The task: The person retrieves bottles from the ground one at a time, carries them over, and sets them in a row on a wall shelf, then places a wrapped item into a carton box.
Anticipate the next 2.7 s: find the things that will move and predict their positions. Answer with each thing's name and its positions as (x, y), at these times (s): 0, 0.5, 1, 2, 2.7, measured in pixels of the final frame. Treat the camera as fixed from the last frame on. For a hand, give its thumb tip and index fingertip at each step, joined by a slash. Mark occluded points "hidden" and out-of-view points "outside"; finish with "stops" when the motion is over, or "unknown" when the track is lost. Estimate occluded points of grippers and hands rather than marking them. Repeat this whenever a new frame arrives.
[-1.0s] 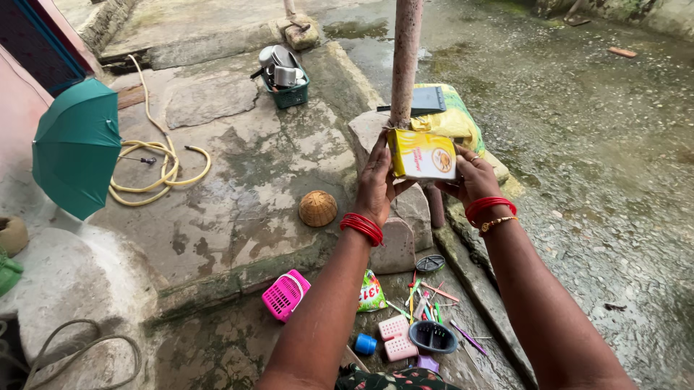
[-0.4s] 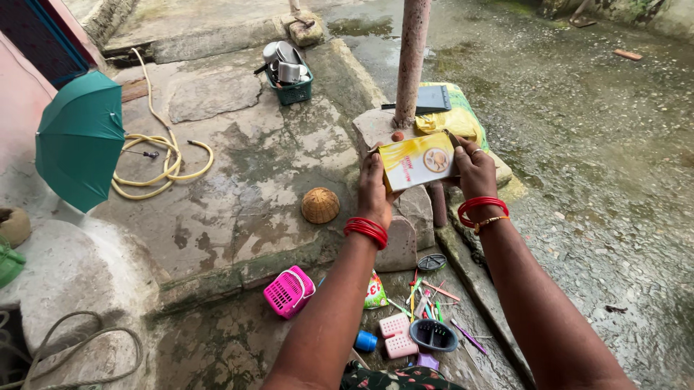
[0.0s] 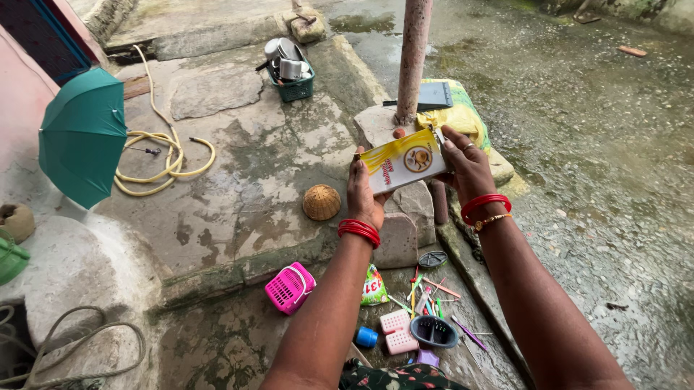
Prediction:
yellow and white carton box: (403, 161) (394, 164) (380, 165) (330, 176) (186, 300)
left hand: (359, 162)/(360, 149) (350, 165)/(351, 150) (335, 165)/(339, 151) (293, 192)/(291, 179) (128, 354)/(115, 324)
right hand: (447, 142)/(441, 129) (442, 154)/(433, 128) (416, 142)/(410, 130) (363, 170)/(362, 154) (230, 284)/(220, 261)

